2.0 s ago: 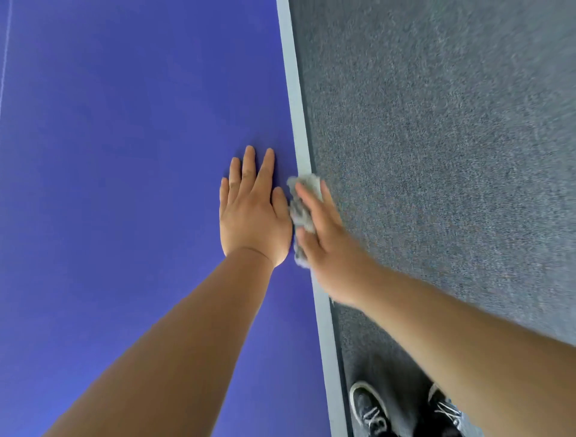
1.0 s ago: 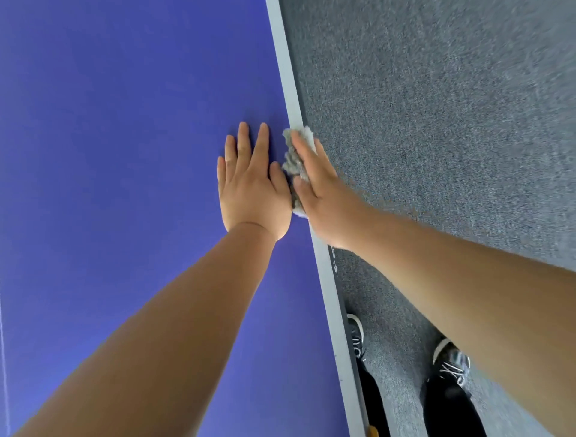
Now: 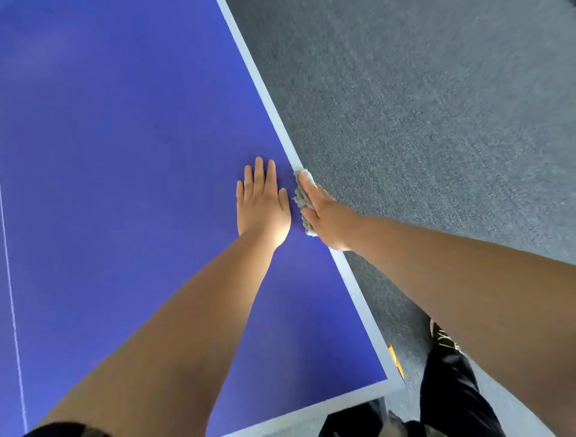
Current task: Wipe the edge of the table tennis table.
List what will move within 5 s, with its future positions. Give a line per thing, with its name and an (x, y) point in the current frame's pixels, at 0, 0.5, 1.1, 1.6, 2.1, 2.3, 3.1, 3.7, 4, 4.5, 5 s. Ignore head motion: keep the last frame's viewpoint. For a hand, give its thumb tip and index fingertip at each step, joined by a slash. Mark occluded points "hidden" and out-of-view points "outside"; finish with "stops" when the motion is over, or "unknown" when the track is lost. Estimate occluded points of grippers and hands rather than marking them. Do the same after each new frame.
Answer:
gray cleaning cloth: (305, 198) (311, 211) (324, 242) (345, 286) (360, 319) (348, 287) (381, 352) (390, 363) (394, 385) (359, 400) (338, 400)
left hand: (275, 189)/(263, 164) (305, 264)/(287, 232) (307, 262)/(287, 228) (306, 263)/(287, 229) (305, 262)/(287, 228) (304, 262)/(286, 229) (313, 263)/(296, 230) (358, 339)/(367, 296) (359, 342)/(367, 295) (362, 340)/(370, 297) (364, 335)/(372, 296)
right hand: (304, 207)/(299, 172) (312, 224)/(308, 189) (324, 254)/(321, 218) (343, 297)/(337, 259) (357, 330)/(354, 291) (345, 299)/(343, 263) (375, 361)/(380, 326) (392, 366)/(394, 336) (374, 398)/(398, 370) (349, 403)/(388, 399) (333, 404)/(368, 397)

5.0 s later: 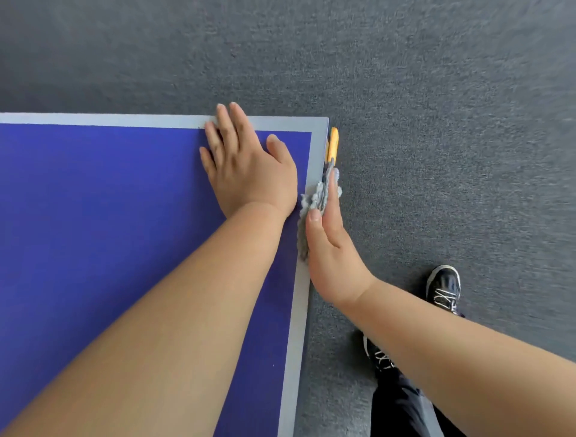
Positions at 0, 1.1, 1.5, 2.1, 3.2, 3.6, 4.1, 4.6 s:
gray cleaning cloth: (317, 205) (307, 264) (310, 258) (301, 340) (294, 300) (294, 315) (295, 305) (296, 310)
left hand: (264, 139)/(227, 107) (268, 283)/(256, 234) (267, 280)/(252, 235) (260, 378)/(235, 332) (255, 375)/(233, 327) stops
right hand: (313, 211)/(333, 175) (286, 276)/(326, 221) (287, 269)/(326, 217) (279, 350)/(320, 300) (273, 313)/(286, 268) (274, 328)/(286, 284) (279, 322)/(294, 277) (280, 330)/(292, 281)

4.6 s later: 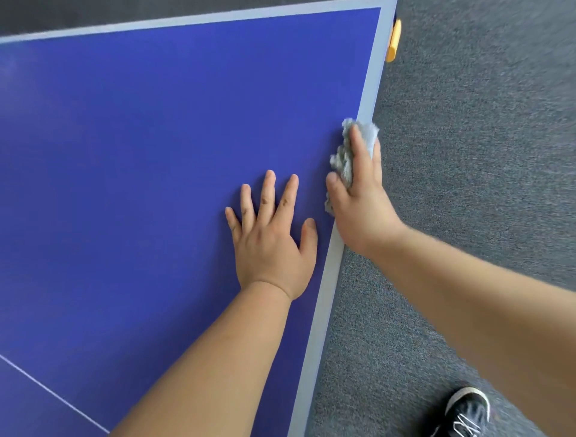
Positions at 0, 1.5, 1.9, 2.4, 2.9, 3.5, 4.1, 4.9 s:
gray cleaning cloth: (351, 158) (322, 295) (309, 346) (301, 382) (299, 400) (298, 387) (309, 343) outside
left hand: (305, 220)/(290, 178) (281, 316)/(279, 269) (266, 391)/(265, 340) (259, 398)/(255, 338) (259, 402)/(256, 340) (259, 391)/(254, 337) (261, 391)/(256, 336) (255, 408)/(259, 364)
right hand: (333, 178)/(351, 127) (308, 309)/(317, 264) (294, 352)/(303, 313) (287, 388)/(294, 351) (282, 404)/(295, 370) (283, 395)/(293, 354) (297, 352)/(310, 312) outside

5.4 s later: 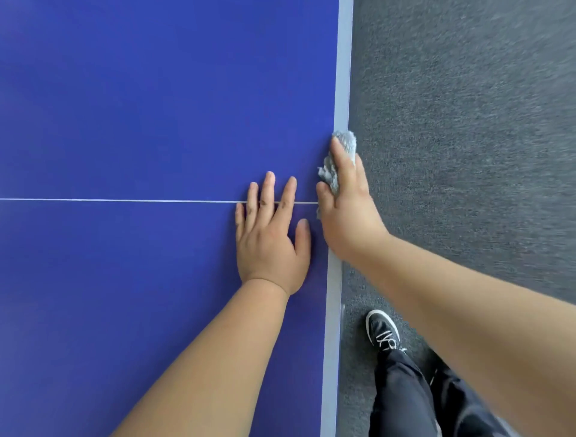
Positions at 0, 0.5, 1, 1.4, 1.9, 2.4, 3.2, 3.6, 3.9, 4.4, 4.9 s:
gray cleaning cloth: (337, 167) (336, 175) (336, 191) (334, 182) (332, 200) (330, 247) (324, 389) (327, 342) outside outside outside
left hand: (298, 221)/(289, 180) (298, 220)/(288, 179) (294, 220)/(288, 180) (294, 217)/(286, 178) (286, 319)/(282, 275) (285, 338)/(280, 293) (291, 355)/(284, 314) outside/(283, 405) outside/(284, 408) outside/(284, 414) outside/(284, 413)
right hand: (323, 183)/(334, 137) (321, 194)/(333, 147) (321, 209)/(333, 164) (322, 191)/(329, 153) (319, 207)/(326, 166) (316, 256)/(327, 216) (310, 400)/(320, 359) (314, 353)/(324, 312) outside/(319, 433) outside outside/(320, 436)

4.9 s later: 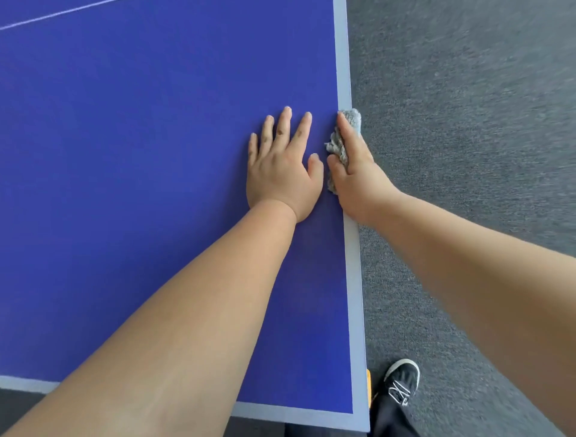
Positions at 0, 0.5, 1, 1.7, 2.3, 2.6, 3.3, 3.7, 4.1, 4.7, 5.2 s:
gray cleaning cloth: (343, 144) (343, 177) (346, 267) (350, 301) (357, 335) (366, 383) (360, 418) (310, 417) (267, 405) (266, 409) (224, 402)
left hand: (308, 156)/(303, 115) (309, 154)/(302, 115) (303, 314)/(303, 263) (305, 316)/(304, 264) (305, 315)/(305, 262) (306, 311)/(307, 261) (307, 307)/(309, 258) (252, 335)/(284, 304) (200, 348)/(238, 320) stops
right hand: (331, 157)/(339, 116) (334, 187)/(340, 148) (335, 280)/(345, 239) (336, 317)/(352, 274) (342, 349)/(366, 308) (354, 387)/(375, 357) (343, 394)/(399, 432) (293, 394)/(343, 425) (254, 381)/(297, 408) (252, 380)/(293, 404) (207, 370)/(249, 400)

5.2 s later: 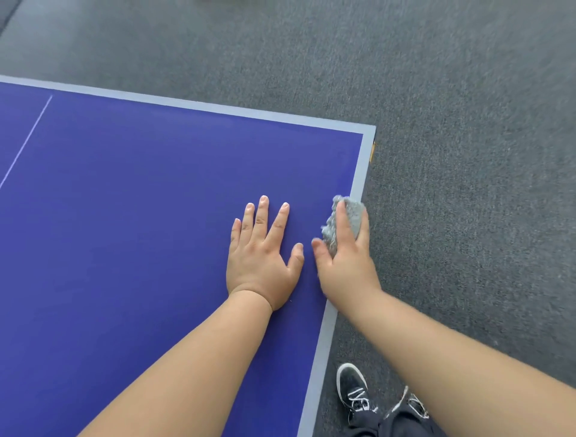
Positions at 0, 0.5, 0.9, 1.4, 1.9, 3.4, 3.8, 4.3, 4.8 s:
gray cleaning cloth: (342, 226) (340, 232) (328, 290) (323, 343) (325, 344) (317, 387) (319, 355) (312, 396) (301, 435)
left hand: (296, 242)/(281, 203) (295, 243)/(280, 203) (293, 242)/(281, 206) (290, 324)/(292, 284) (293, 327)/(293, 283) (293, 329)/(294, 283) (294, 325)/(295, 282) (284, 410)/(286, 360) outside
right hand: (316, 239)/(341, 200) (322, 236)/(338, 204) (317, 300)/(326, 261) (306, 352)/(323, 308) (302, 357)/(319, 316) (295, 396)/(315, 356) (302, 360)/(318, 328) (296, 408)/(312, 365) outside/(300, 403)

